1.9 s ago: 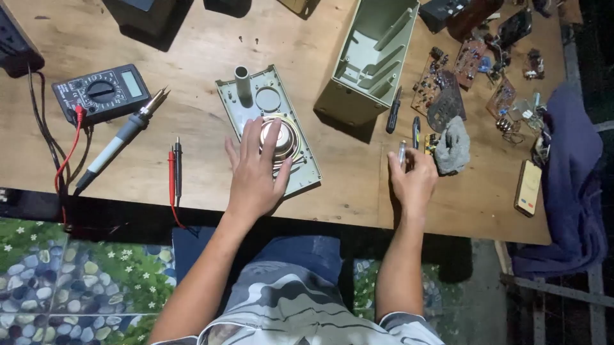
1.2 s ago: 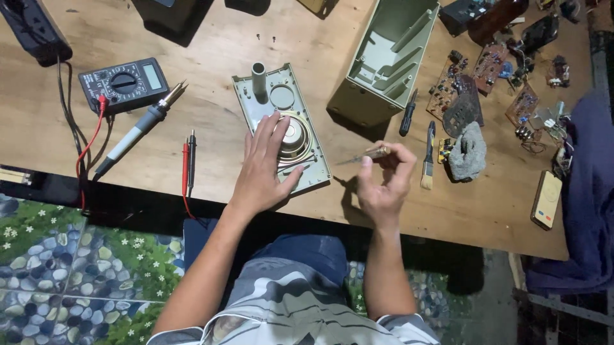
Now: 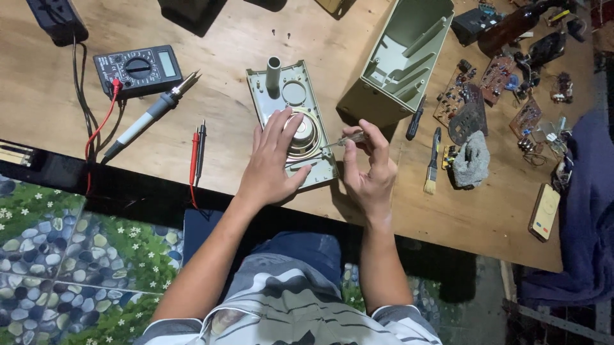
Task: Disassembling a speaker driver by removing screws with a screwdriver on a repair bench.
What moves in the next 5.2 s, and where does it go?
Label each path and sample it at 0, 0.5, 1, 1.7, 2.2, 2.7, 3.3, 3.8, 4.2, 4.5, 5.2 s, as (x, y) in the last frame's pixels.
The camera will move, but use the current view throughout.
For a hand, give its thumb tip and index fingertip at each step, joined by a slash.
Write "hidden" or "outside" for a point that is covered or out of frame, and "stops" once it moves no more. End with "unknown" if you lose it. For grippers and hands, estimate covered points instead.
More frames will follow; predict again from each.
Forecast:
small screwdriver with clear handle: (346, 140) (343, 141) (336, 137) (340, 140) (337, 138) (342, 134) (330, 133) (334, 130) (338, 128) (340, 130) (340, 134)
left hand: (310, 169)/(302, 115) (310, 170)/(303, 116) (309, 164)/(306, 118) (308, 163)/(305, 119) (307, 162)/(305, 117) (308, 161)/(305, 117) (305, 158)/(303, 116) (310, 156)/(308, 114) stops
right hand: (351, 140)/(365, 120) (341, 136)/(349, 116) (342, 125)/(339, 113) (341, 135)/(346, 130) (338, 140)/(343, 129) (335, 131)/(348, 122) (333, 124)/(333, 121) (337, 135)/(338, 127) (340, 131)/(341, 125) (335, 126)/(344, 121) (334, 119)/(349, 118)

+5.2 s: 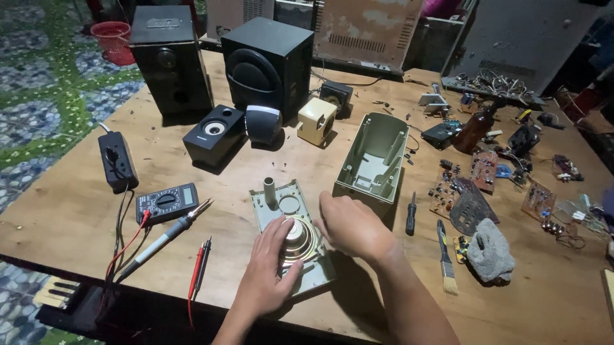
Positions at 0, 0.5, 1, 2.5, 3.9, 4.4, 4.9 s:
small screwdriver with clear handle: (322, 233) (320, 233) (320, 234) (320, 231) (325, 224) (316, 201) (319, 243)
right hand: (313, 219)/(328, 217) (317, 228)/(322, 225) (316, 236)/(318, 223) (322, 225)/(323, 217) (325, 225)/(323, 215) (314, 204)/(314, 209) (320, 254)/(324, 250)

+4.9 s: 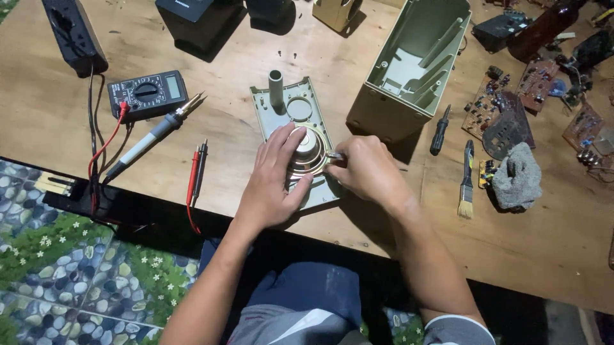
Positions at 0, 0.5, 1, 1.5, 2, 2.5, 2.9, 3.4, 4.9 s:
small screwdriver with clear handle: (334, 157) (334, 154) (341, 151) (350, 139) (325, 141) (308, 89) (308, 64) (321, 70) (293, 101)
gray-green speaker front panel with metal driver: (298, 144) (298, 144) (298, 144) (298, 146) (285, 145) (271, 152) stops
left hand: (311, 176)/(305, 129) (312, 176)/(305, 128) (313, 178)/(306, 129) (287, 173)/(278, 125) (264, 166)/(240, 135) (239, 180)/(229, 149) (238, 181)/(240, 153) (249, 178)/(236, 152) (304, 197)/(271, 145)
right hand: (334, 170)/(338, 165) (332, 164)/(339, 169) (331, 161)/(338, 162) (351, 143)/(348, 139) (320, 141)/(318, 135) (306, 93)/(306, 90) (304, 69)/(305, 68) (309, 63)/(313, 65) (284, 93)/(289, 96)

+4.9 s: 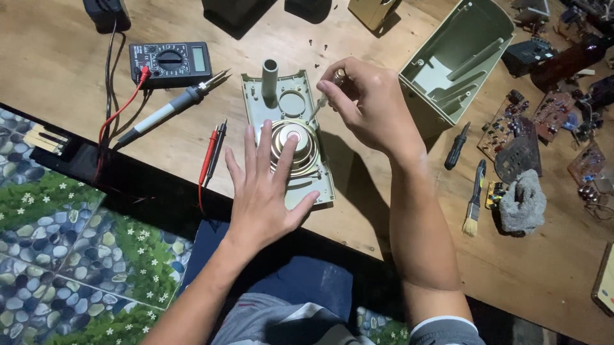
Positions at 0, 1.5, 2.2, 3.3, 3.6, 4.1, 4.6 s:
small screwdriver with clear handle: (327, 94) (325, 93) (326, 97) (332, 106) (332, 103) (334, 96) (335, 102)
left hand: (317, 192)/(296, 135) (322, 207)/(253, 146) stops
right hand: (320, 83)/(324, 87) (320, 77)/(337, 83) (318, 87)/(327, 89) (334, 92)/(348, 96) (336, 92)/(344, 92) (334, 94)/(344, 88) (336, 100)/(340, 95)

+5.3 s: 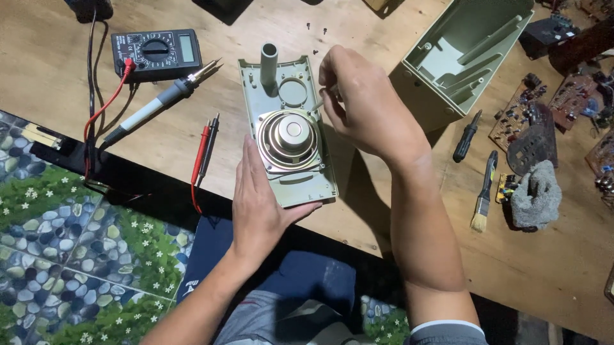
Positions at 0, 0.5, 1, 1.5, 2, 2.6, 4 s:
right hand: (327, 90)/(327, 85) (318, 85)/(338, 78) (319, 70)/(350, 69) (322, 75)/(342, 75) (322, 86)/(328, 79) (323, 70)/(348, 72) (320, 92)/(332, 74)

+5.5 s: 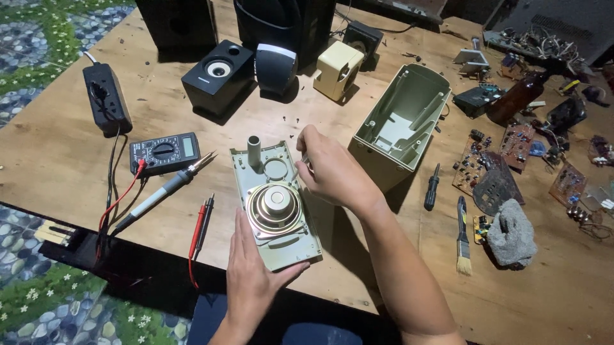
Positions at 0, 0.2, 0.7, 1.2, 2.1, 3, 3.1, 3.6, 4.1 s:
small screwdriver with clear handle: (301, 169) (301, 168) (300, 170) (300, 168) (301, 167) (300, 172) (300, 169) (301, 153) (295, 173)
right hand: (297, 164)/(303, 152) (292, 155)/(310, 151) (297, 162)/(303, 151) (292, 166)/(303, 155) (296, 158)/(308, 152) (299, 169)/(296, 159) (290, 162)/(304, 155) (293, 138)/(302, 142) (294, 177)/(296, 179)

